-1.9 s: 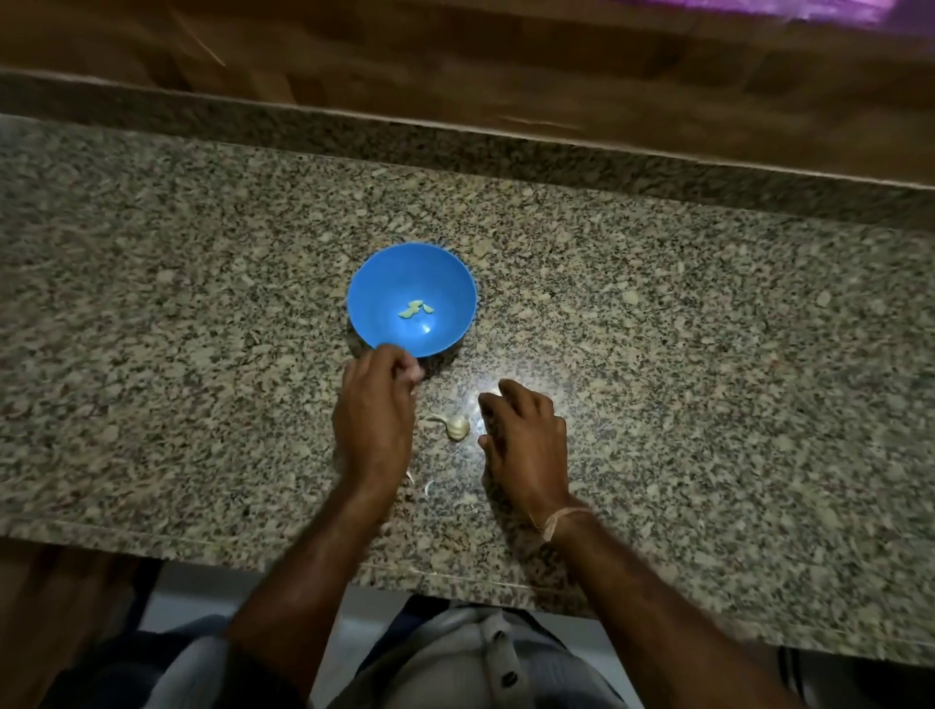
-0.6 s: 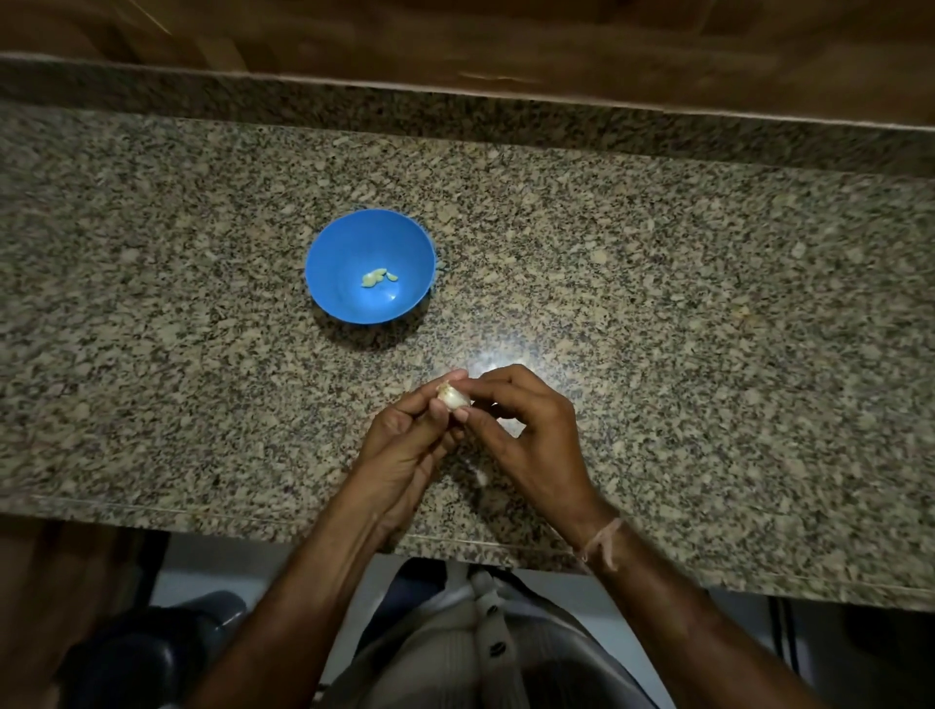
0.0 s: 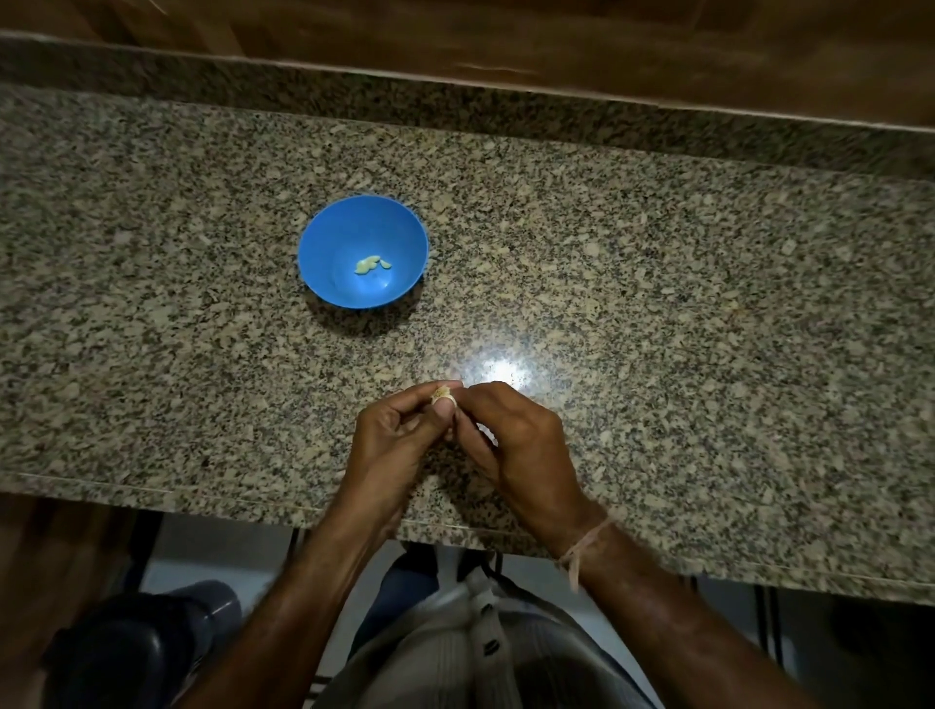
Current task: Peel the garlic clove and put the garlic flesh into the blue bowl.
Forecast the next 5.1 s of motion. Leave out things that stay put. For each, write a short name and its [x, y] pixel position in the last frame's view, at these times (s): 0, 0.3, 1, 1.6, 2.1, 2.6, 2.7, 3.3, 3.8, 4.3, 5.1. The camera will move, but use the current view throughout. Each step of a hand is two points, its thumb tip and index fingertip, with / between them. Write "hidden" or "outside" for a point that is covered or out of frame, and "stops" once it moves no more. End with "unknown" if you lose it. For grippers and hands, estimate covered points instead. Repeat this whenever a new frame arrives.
garlic bulb with stem: [444, 398] [449, 399] [456, 403] [422, 379] stops
garlic clove: hidden hidden hidden [478, 433] [467, 432] [456, 431] [454, 431] [451, 448] [460, 449] [476, 438] [479, 442]
left hand: [450, 402]/[455, 382] [453, 405]/[462, 387] [461, 401]/[471, 394] [436, 386]/[430, 362] [441, 442]/[424, 431] [440, 440]/[428, 435] [446, 427]/[443, 436] [448, 436]/[455, 461] [451, 426]/[463, 450] [463, 418]/[470, 438] [477, 415]/[477, 456]
right hand: [457, 410]/[452, 387] [462, 407]/[457, 390] [471, 402]/[462, 393] [481, 429]/[488, 430] [485, 451]/[478, 451] [476, 438]/[472, 437] [458, 434]/[463, 442] [458, 440]/[456, 477] [463, 428]/[473, 469] [481, 416]/[496, 457] [486, 407]/[498, 445]

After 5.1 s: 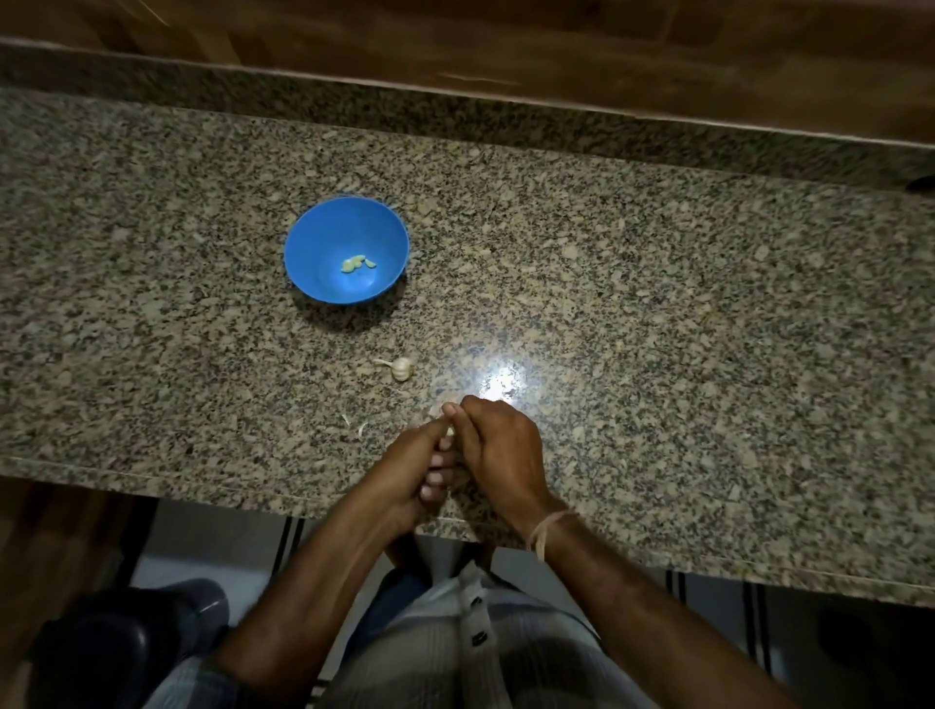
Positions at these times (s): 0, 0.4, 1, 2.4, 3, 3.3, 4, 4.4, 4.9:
garlic clove: [450, 431] [450, 424] [438, 429] [429, 414] [428, 400] [417, 399] [425, 408] [432, 400] [403, 402]
left hand: [450, 407]/[447, 445] [441, 405]/[444, 446] [425, 408]/[440, 440] [414, 395]/[410, 423] [421, 408]/[424, 399] [410, 401]/[413, 390] [413, 410]/[418, 401] [414, 402]/[416, 400] [406, 404]/[405, 388]
right hand: [457, 397]/[468, 434] [452, 393]/[459, 434] [438, 407]/[445, 445] [441, 400]/[437, 423] [439, 374]/[438, 401] [449, 388]/[451, 408] [433, 407]/[427, 406] [441, 391]/[436, 405] [407, 383]/[405, 413]

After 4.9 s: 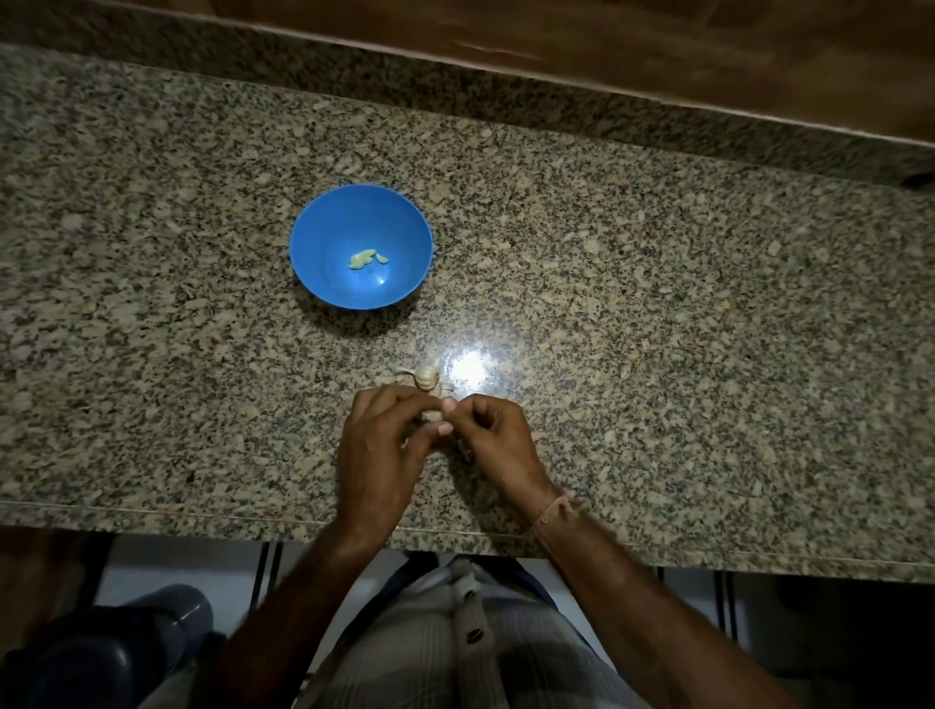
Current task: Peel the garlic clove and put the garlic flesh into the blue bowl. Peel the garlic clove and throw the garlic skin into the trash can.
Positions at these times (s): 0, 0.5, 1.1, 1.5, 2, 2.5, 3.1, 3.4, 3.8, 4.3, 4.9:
garlic clove: [435, 415] [413, 409] [387, 403] [370, 398] stops
bits of garlic skin: hidden [448, 388] [469, 420] [484, 442] [159, 674] outside hidden hidden hidden hidden hidden
left hand: [445, 421]/[442, 403] [411, 421]/[394, 391] [447, 400]/[445, 394] [438, 427]/[444, 431] [125, 707]/outside outside outside outside outside [199, 532]/[185, 501] [370, 400]/[369, 394]
right hand: [444, 398]/[441, 428] [451, 452]/[462, 420] [493, 433]/[494, 441] [482, 427]/[479, 427] [141, 668]/[127, 668] outside [78, 708]/outside [49, 708]/[53, 678] outside [245, 523]/[238, 493] [437, 418]/[448, 367]

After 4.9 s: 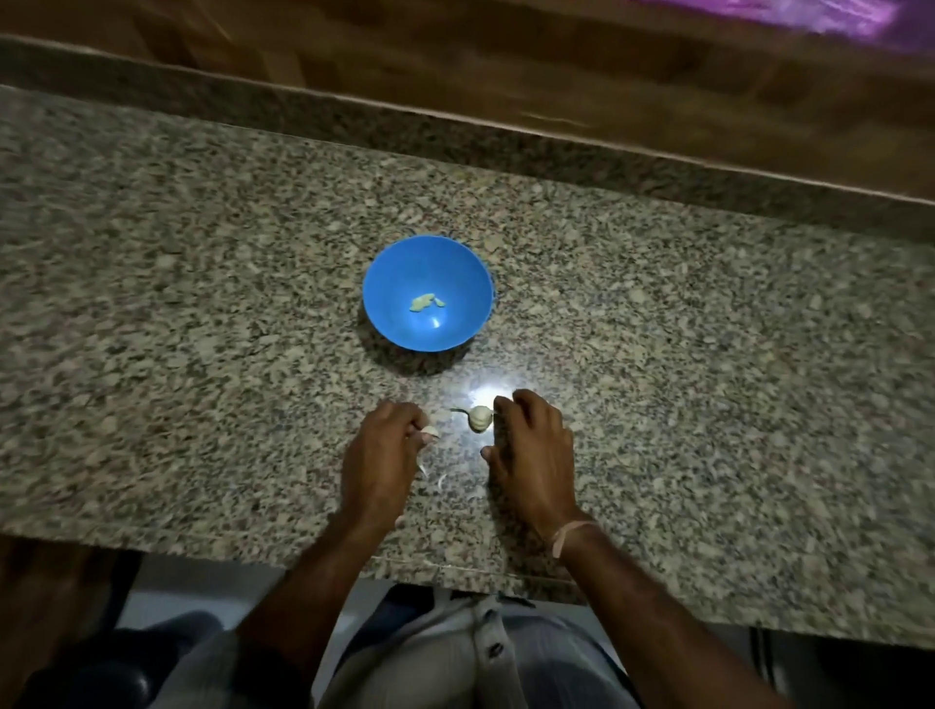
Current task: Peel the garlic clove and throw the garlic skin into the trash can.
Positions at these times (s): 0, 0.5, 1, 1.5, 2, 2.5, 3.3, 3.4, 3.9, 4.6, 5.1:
garlic bulb with stem: [479, 418] [479, 418] [485, 422] [513, 433] [525, 450] [535, 455] [480, 424] stops
garlic clove: [430, 431] [430, 324] [444, 296] stops
garlic clove: hidden hidden hidden hidden hidden hidden [546, 464] [545, 465] [538, 467] [533, 480] [537, 476]
left hand: [425, 438]/[426, 433] [418, 324]/[414, 306] [491, 430]/[498, 415] [504, 430]/[525, 410] [533, 453]/[532, 431] [533, 456]/[539, 444] [525, 479]/[510, 460] [526, 478]/[511, 460] [530, 457]/[534, 472] [523, 467]/[537, 488] [514, 471]/[526, 492]
right hand: [487, 458]/[499, 408] [485, 455]/[501, 401] [503, 446]/[511, 407] [523, 444]/[521, 419] [542, 458]/[531, 437] [548, 451]/[542, 444] [553, 462]/[552, 469] [551, 458]/[552, 465] [542, 474]/[534, 474] [541, 469]/[553, 490] [542, 463]/[551, 499]

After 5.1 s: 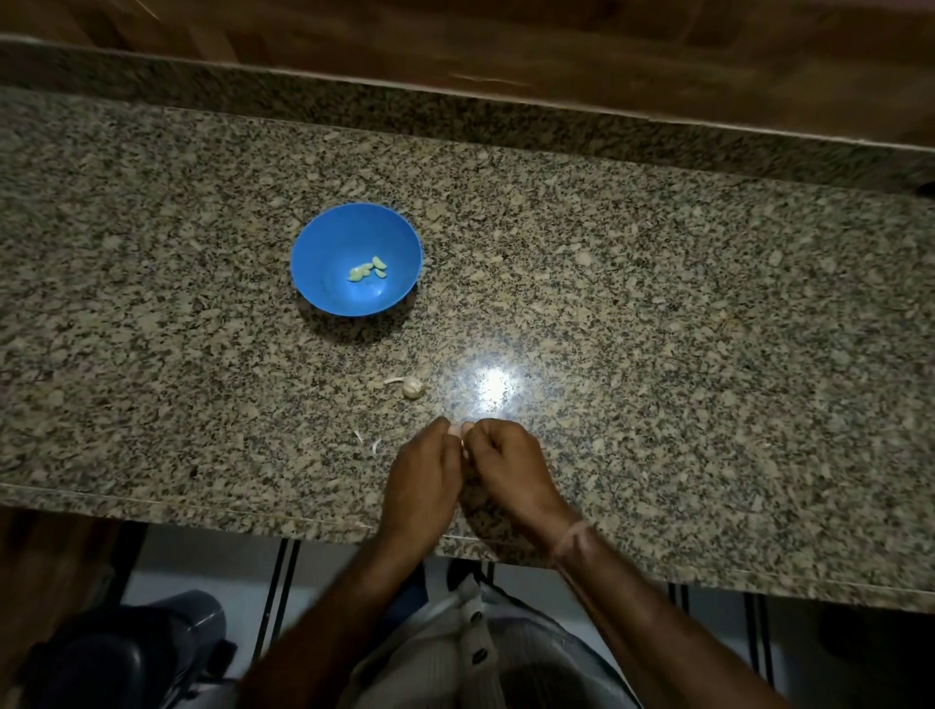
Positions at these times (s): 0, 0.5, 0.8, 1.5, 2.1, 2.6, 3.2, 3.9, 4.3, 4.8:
left hand: [440, 432]/[454, 452] [436, 417]/[444, 450] [447, 416]/[438, 454] [444, 427]/[449, 429] [448, 435]/[450, 449] [448, 422]/[452, 419] [443, 429]/[450, 434] [442, 420]/[447, 414] [460, 428]/[464, 425] [454, 433]/[458, 427]
right hand: [469, 424]/[474, 457] [456, 420]/[463, 449] [459, 421]/[464, 447] [462, 422]/[455, 422] [470, 420]/[464, 419] [458, 425]/[449, 433] [464, 430]/[457, 426] [472, 426]/[473, 427] stops

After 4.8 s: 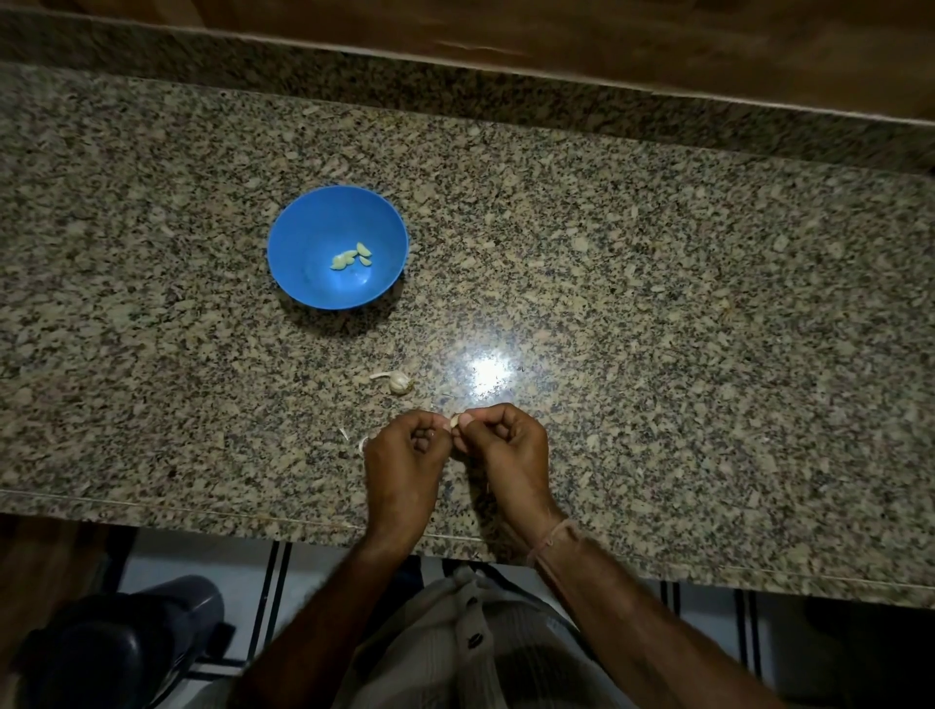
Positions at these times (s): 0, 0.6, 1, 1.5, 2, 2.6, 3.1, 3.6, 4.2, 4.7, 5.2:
garlic clove: [454, 421] [458, 423] [452, 423] [428, 422] [429, 432] [435, 426] [361, 395] stops
bits of garlic skin: hidden hidden hidden hidden [447, 397] [447, 397] [447, 399] [482, 428] [654, 415] [534, 402] [489, 420]
left hand: [443, 431]/[447, 425] [434, 416]/[440, 414] [444, 418]/[449, 433] [418, 410]/[420, 406] [419, 425]/[425, 418] [424, 422]/[429, 416] [366, 413]/[354, 391] [465, 432]/[454, 402] [625, 391]/[619, 363] [424, 436]/[426, 431] [352, 440]/[356, 430]
right hand: [463, 421]/[464, 425] [463, 423]/[463, 425] [463, 416]/[460, 423] [448, 424]/[438, 426] [439, 426]/[434, 430] [445, 417]/[432, 433] [447, 415]/[446, 382] [496, 425]/[490, 425] [649, 420]/[647, 416] [531, 404]/[528, 406] [492, 418]/[489, 420]

